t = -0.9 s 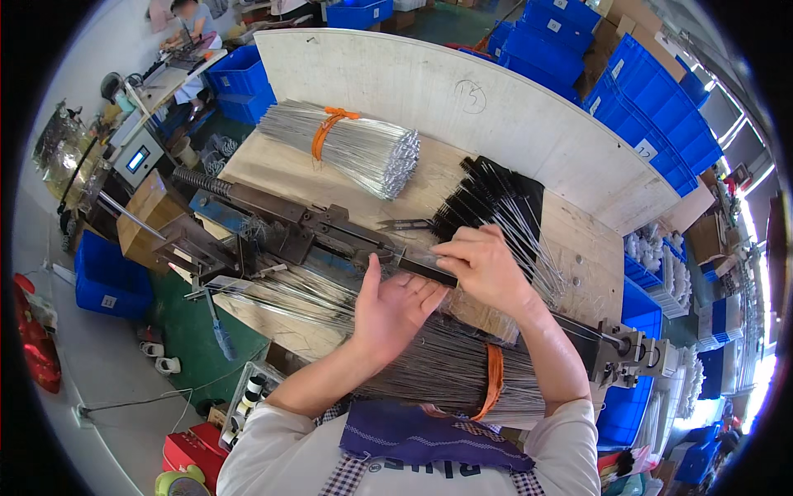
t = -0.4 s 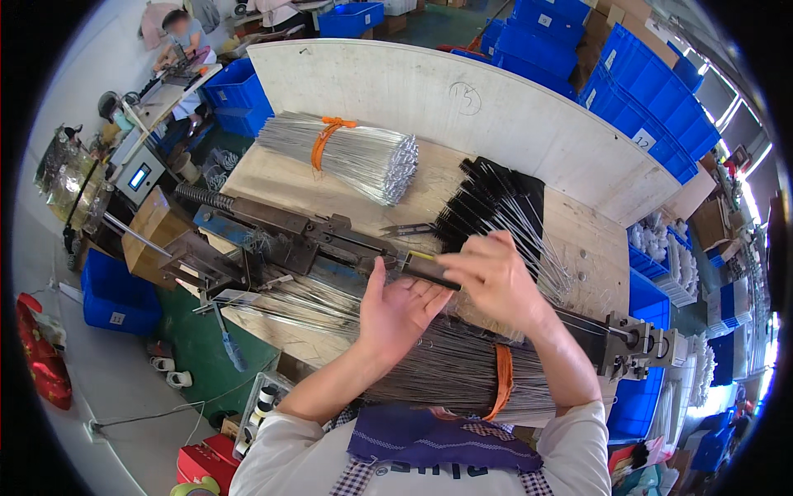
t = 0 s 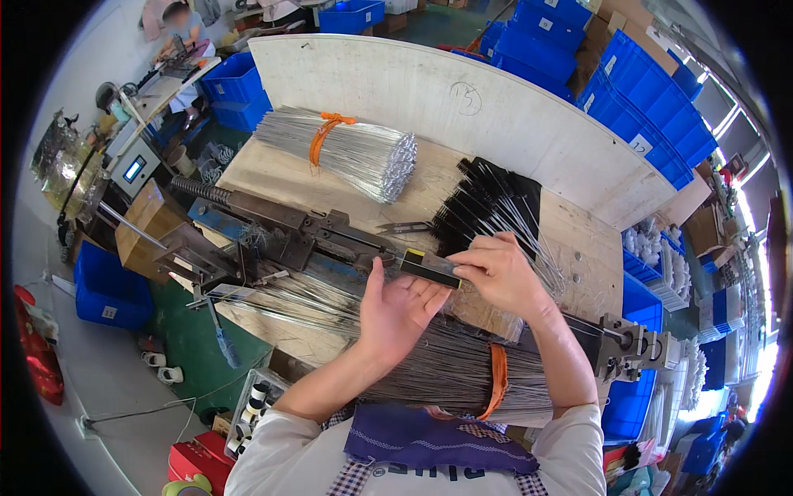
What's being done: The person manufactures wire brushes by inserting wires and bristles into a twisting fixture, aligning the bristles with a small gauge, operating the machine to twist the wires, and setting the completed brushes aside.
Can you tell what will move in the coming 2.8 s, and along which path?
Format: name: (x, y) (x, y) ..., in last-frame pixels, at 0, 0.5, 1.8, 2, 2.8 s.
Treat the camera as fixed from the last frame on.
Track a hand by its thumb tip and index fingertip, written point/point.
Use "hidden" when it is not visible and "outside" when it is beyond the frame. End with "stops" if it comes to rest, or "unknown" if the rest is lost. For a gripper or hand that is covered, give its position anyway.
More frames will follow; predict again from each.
yellow and black bristle gauge: (430, 269) (431, 271) (449, 299) (447, 293) (447, 293)
blue-handled lever: (226, 345) (226, 345) (226, 345) (226, 345) (208, 338)
small metal block: hidden hidden (432, 376) (445, 375) (492, 369)
left hand: (374, 256)/(436, 262) (375, 254)/(436, 263) (434, 288)/(448, 287) (437, 313)/(446, 299) (215, 334)/(187, 324)
right hand: (462, 268)/(457, 261) (460, 274)/(454, 265) (455, 369)/(445, 352) (419, 356)/(411, 345) (490, 373)/(492, 365)

